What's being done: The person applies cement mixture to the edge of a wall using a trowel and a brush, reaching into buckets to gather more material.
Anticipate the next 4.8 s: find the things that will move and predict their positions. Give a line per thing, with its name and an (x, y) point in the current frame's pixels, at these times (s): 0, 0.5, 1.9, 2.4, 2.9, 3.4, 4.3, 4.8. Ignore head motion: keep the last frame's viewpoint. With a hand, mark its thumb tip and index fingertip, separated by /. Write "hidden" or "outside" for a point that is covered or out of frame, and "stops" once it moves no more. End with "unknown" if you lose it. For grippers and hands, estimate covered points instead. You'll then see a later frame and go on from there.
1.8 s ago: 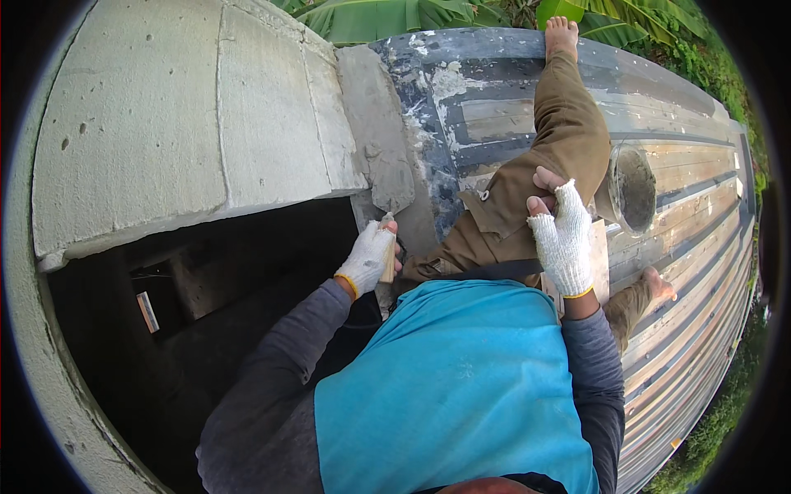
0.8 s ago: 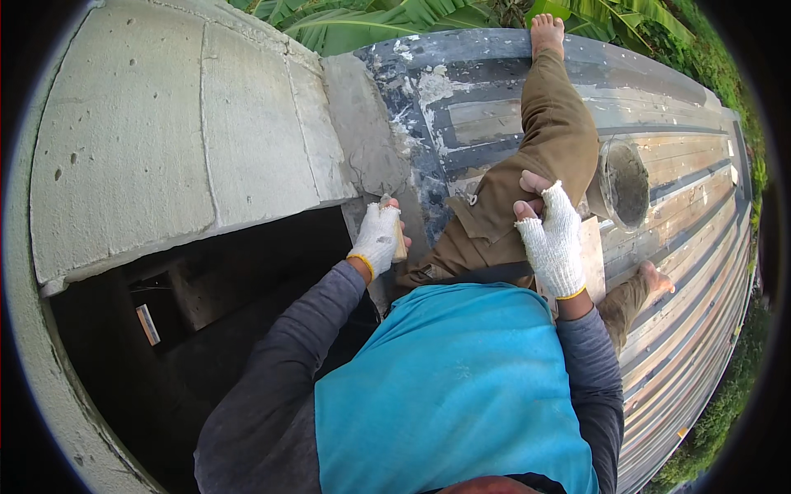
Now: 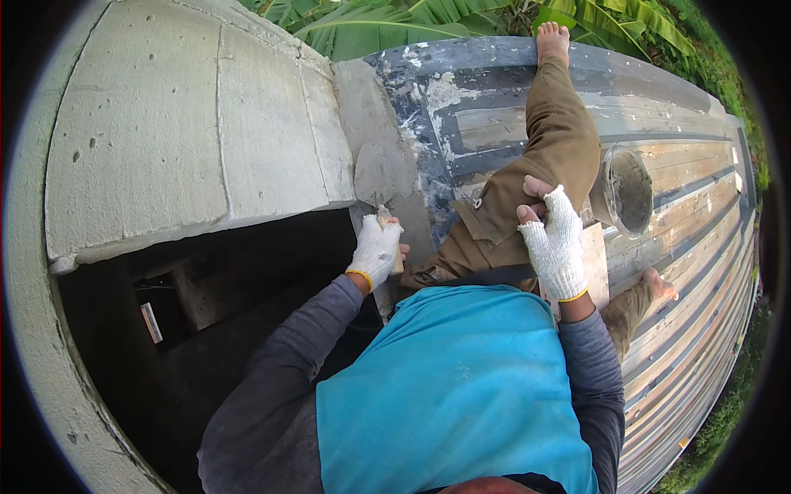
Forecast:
metal trowel with wooden handle: (381, 198) (414, 134) (448, 150) (406, 144) (408, 182) (413, 169) (379, 123) (374, 157)
left hand: (400, 222)/(396, 224) (430, 150)/(450, 143) (245, 205)/(186, 234) (248, 202)/(201, 211) (243, 204)/(189, 221) (323, 265)/(251, 282) (380, 117)/(393, 126) (385, 167)/(393, 169)
right hand: (523, 207)/(531, 178) (459, 151)/(463, 131) (497, 157)/(496, 144) (414, 167)/(435, 166) (416, 215)/(426, 212) (428, 207)/(440, 209) (629, 255)/(626, 243) (610, 254)/(610, 239)

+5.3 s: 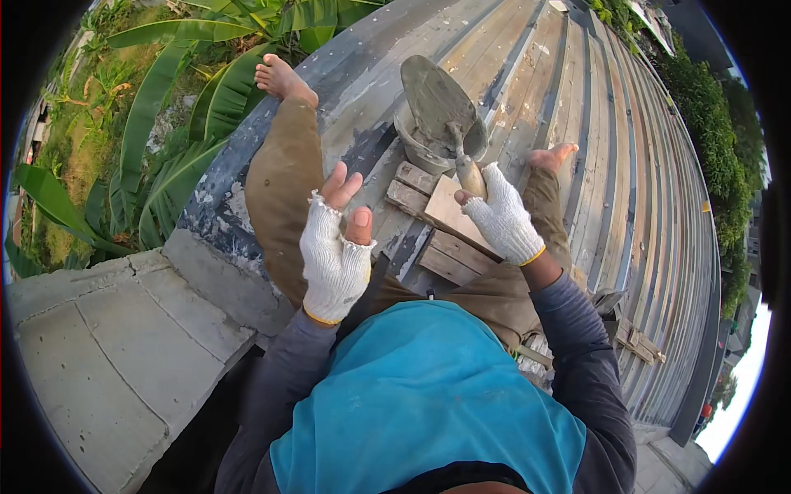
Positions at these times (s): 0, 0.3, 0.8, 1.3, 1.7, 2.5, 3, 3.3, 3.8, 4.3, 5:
metal trowel with wooden handle: (451, 126) (471, 132) (463, 132) (457, 143) (462, 137) (205, 237) (221, 253) (221, 254) (224, 268) (215, 266) (210, 260)
left hand: (366, 209)/(355, 177) (270, 228)/(242, 215) (280, 217)/(255, 197) (280, 217)/(259, 199) (279, 218)/(259, 202) (210, 251)/(224, 239) (217, 266)/(232, 256) (219, 267)/(232, 255) (230, 275)/(243, 273) (228, 270)/(229, 273) (225, 259)/(224, 264)
right hand: (459, 191)/(475, 176) (488, 138)/(490, 129) (473, 138)/(477, 137) (474, 147)/(482, 161) (481, 164)/(483, 163) (314, 270)/(293, 228) (389, 226)/(383, 195) (388, 223)/(386, 193) (397, 228)/(396, 199) (418, 233)/(416, 206) (426, 236)/(425, 210)

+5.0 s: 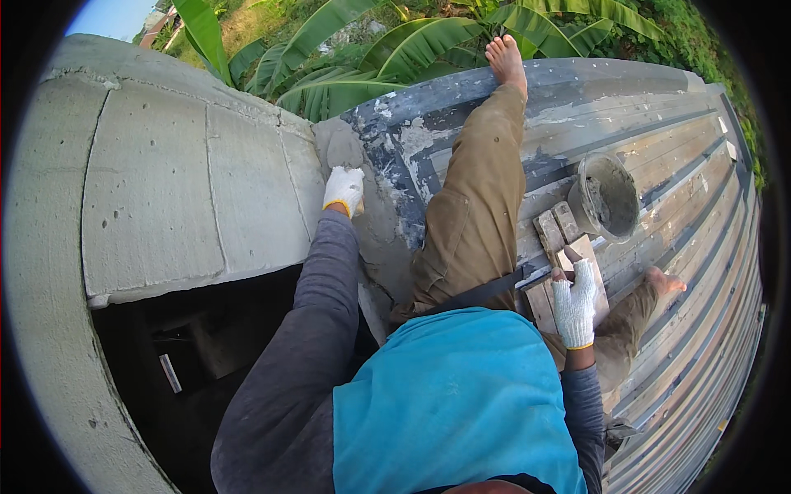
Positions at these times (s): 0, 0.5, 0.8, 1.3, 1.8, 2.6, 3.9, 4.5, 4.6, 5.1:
metal trowel with wooden handle: (346, 162) (353, 187) (361, 242) (483, 136) (627, 213) (616, 219) (337, 129) (343, 149) (349, 151) (355, 137)
left hand: (362, 170)/(355, 174) (355, 193)/(354, 199) (367, 258)/(364, 258) (486, 205)/(477, 171) (497, 154)/(484, 117) (491, 152)/(486, 127) (330, 137)/(351, 134) (342, 155)/(356, 157) (355, 157)/(363, 160) (367, 130)/(374, 136)
right hand: (558, 269)/(568, 248) (557, 270)/(568, 251) (557, 272)/(567, 253) (538, 254)/(535, 221) (634, 236)/(641, 234) (630, 225)/(624, 232) (521, 233)/(527, 202) (550, 244)/(551, 225) (552, 245)/(553, 226) (564, 246)/(568, 232)

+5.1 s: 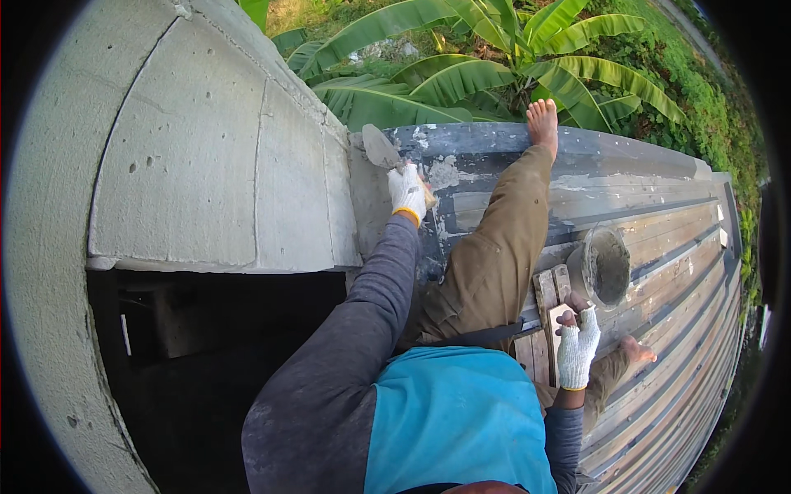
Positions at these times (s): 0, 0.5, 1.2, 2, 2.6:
metal trowel with wooden handle: (392, 161) (391, 188) (377, 163) (383, 172) (394, 189)
left hand: (407, 157)/(410, 164) (394, 186)/(408, 196) (382, 160)/(389, 169) (392, 171)/(401, 178) (406, 192)/(408, 199)

